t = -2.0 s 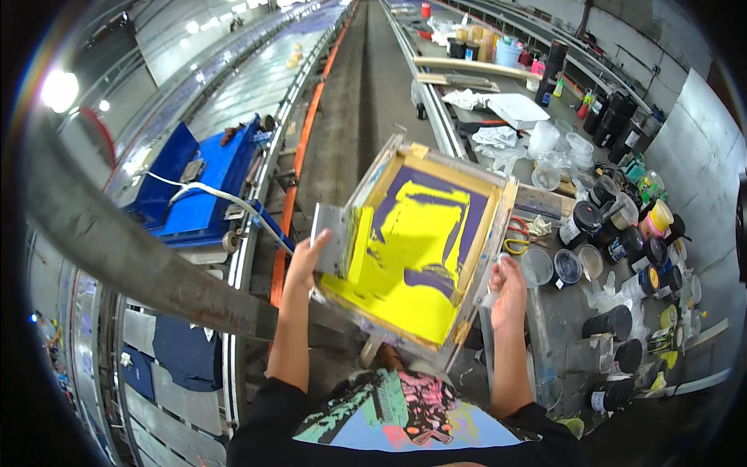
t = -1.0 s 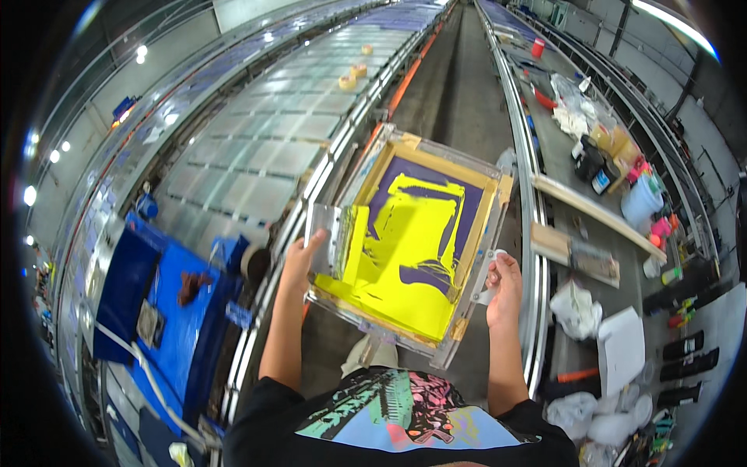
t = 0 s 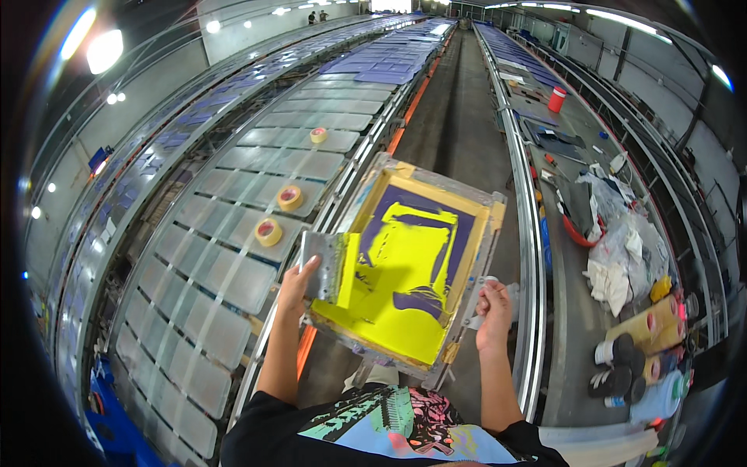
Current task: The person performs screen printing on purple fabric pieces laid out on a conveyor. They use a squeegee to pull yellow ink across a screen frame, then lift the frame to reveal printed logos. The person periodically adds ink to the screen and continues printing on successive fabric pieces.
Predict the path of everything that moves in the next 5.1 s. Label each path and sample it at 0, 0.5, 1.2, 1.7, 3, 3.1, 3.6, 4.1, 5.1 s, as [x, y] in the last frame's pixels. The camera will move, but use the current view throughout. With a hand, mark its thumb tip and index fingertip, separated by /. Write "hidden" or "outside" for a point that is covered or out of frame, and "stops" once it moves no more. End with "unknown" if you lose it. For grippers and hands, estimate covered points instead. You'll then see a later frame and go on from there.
screen printing frame with yellow ink: [404, 267] [425, 146] [458, 89] [457, 66] [475, 51] [474, 51] [477, 50] [474, 56] [473, 56]
metal-handled squeegee: [329, 267] [368, 151] [421, 92] [429, 68] [460, 49] stops
left hand: [315, 260]/[321, 265] [361, 143]/[362, 152] [419, 85]/[416, 93] [427, 63]/[426, 69] [459, 45]/[457, 50] [459, 46]/[458, 51] [464, 45]/[465, 49] [462, 47]/[464, 50] [459, 54]/[458, 52]
right hand: [488, 287]/[489, 285] [473, 150]/[474, 152] [488, 92]/[489, 94] [482, 69]/[482, 70] [493, 55]/[494, 57] [492, 55]/[493, 57] [490, 54]/[493, 55] [488, 64]/[491, 65] [484, 64]/[487, 65]

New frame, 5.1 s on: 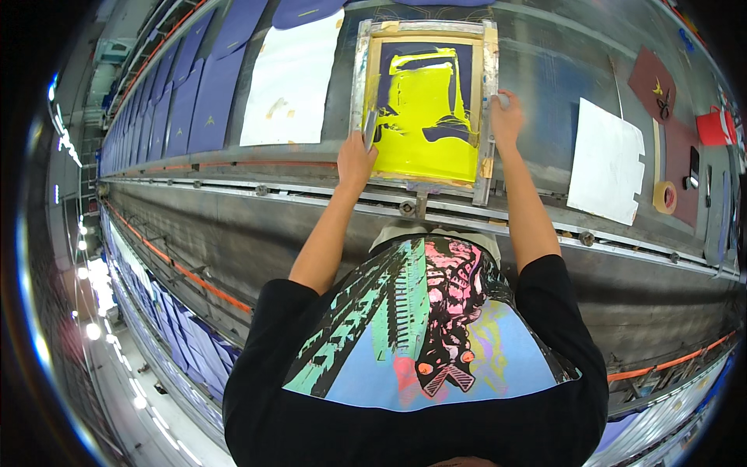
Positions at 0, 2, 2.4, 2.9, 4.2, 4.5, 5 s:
metal-handled squeegee: [372, 128] [444, 142] [389, 136] [449, 120] [415, 138] [417, 103] [422, 109]
left hand: [374, 146]/[362, 142] [426, 167]/[442, 146] [372, 157]/[377, 143] [431, 135]/[435, 125] [403, 141]/[405, 132] [403, 100]/[417, 97] [407, 113]/[424, 105]

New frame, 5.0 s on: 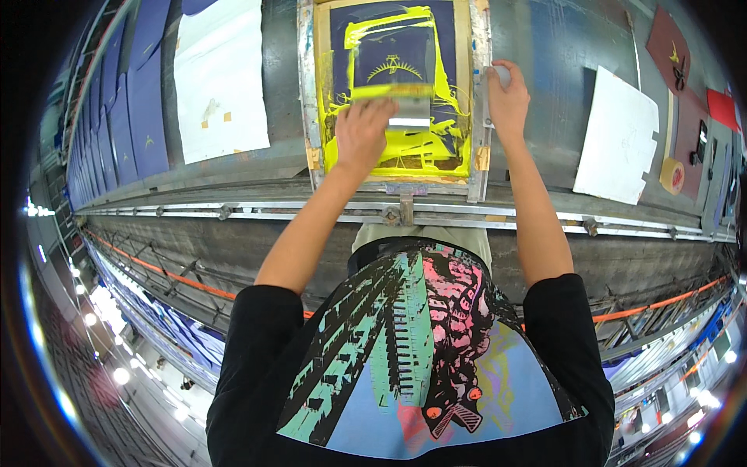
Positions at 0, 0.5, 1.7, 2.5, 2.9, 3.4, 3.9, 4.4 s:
screen printing frame with yellow ink: [396, 84] [394, 88] [395, 83] [396, 87] [396, 91] [385, 109] [405, 107] [392, 110]
metal-handled squeegee: [394, 107] [402, 43] [400, 18] [403, 137] [417, 156] [393, 171] [419, 169] [414, 182]
left hand: [377, 115]/[396, 104] [375, 50]/[389, 39] [370, 29]/[384, 19] [388, 151]/[404, 129] [403, 170]/[413, 147] [382, 184]/[394, 167] [408, 190]/[417, 165] [400, 198]/[418, 179]
right hand: [493, 71]/[498, 65] [494, 74]/[498, 69] [493, 75]/[497, 69] [494, 74]/[498, 67] [531, 63]/[531, 60] [522, 90]/[524, 84] [509, 94]/[511, 86] [476, 97]/[479, 91]

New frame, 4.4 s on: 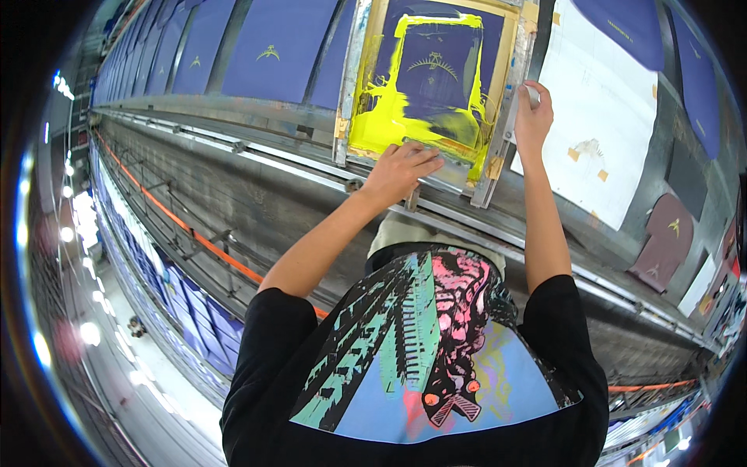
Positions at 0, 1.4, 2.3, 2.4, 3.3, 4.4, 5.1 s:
screen printing frame with yellow ink: [434, 77] [425, 85] [429, 92] [427, 93] [429, 91] [424, 91] [313, 72]
metal-handled squeegee: [437, 162] [393, 96] [440, 46] [449, 43] [428, 99] [416, 134] [289, 119]
left hand: [416, 178]/[441, 159] [374, 109]/[379, 95] [420, 48]/[433, 36] [426, 44]/[439, 35] [412, 98]/[427, 95] [399, 139]/[416, 125] [278, 127]/[287, 114]
right hand: [524, 88]/[527, 85] [520, 97]/[517, 94] [515, 103]/[512, 100] [515, 103]/[512, 100] [515, 106]/[512, 105] [520, 95]/[517, 93] [375, 61]/[377, 62]

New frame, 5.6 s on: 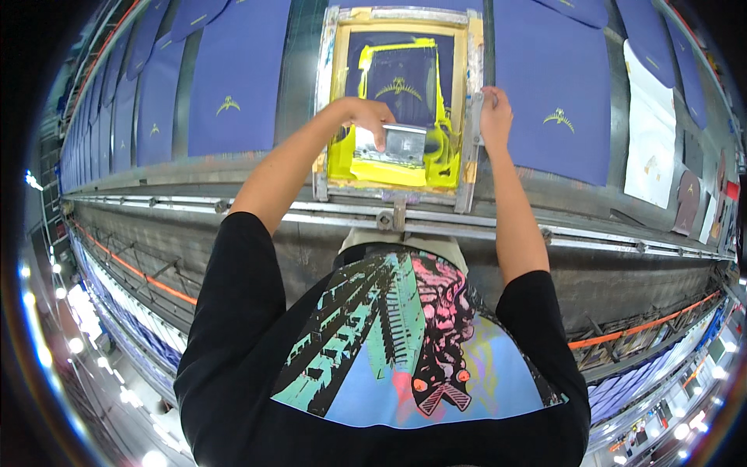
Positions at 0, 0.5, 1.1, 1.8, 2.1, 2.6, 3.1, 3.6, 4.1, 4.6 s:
screen printing frame with yellow ink: [397, 105] [399, 104] [398, 104] [402, 104] [397, 104] [263, 104] [236, 120] [237, 122] [236, 113] [237, 115]
metal-handled squeegee: [390, 148] [402, 104] [406, 78] [406, 75] [403, 142] [265, 141] [232, 169] [229, 147] [231, 133] [241, 95]
left hand: [379, 145]/[388, 135] [385, 111]/[400, 103] [387, 87]/[400, 78] [389, 86]/[401, 77] [388, 148]/[402, 137] [257, 155]/[261, 137] [224, 178]/[230, 164] [221, 147]/[230, 138] [223, 135]/[231, 126] [230, 101]/[240, 94]
right hand: [490, 93]/[486, 91] [488, 96]/[485, 94] [487, 97]/[483, 96] [486, 95]/[483, 95] [489, 90]/[485, 89] [339, 74]/[340, 73] [287, 91]/[290, 90] stops

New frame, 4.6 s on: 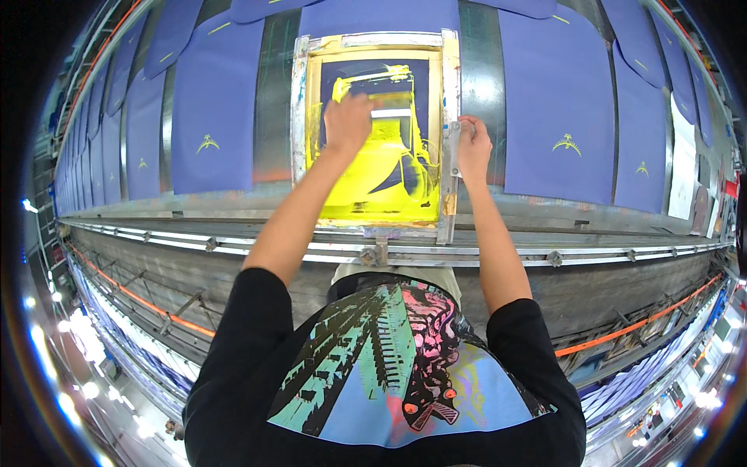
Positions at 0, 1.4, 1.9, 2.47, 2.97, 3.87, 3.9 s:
screen printing frame with yellow ink: [376, 135] [275, 139] [215, 153] stops
metal-handled squeegee: [381, 109] [285, 187] [219, 211] [222, 192] [216, 142] [214, 178] [213, 173]
left hand: [363, 114]/[377, 108] [276, 199]/[281, 181] [214, 218]/[218, 207] [213, 200]/[222, 190] [207, 148]/[215, 142] [208, 178]/[215, 172] [207, 166]/[214, 160]
right hand: [467, 123]/[463, 121] [364, 104]/[363, 102] [262, 128]/[264, 126] stops

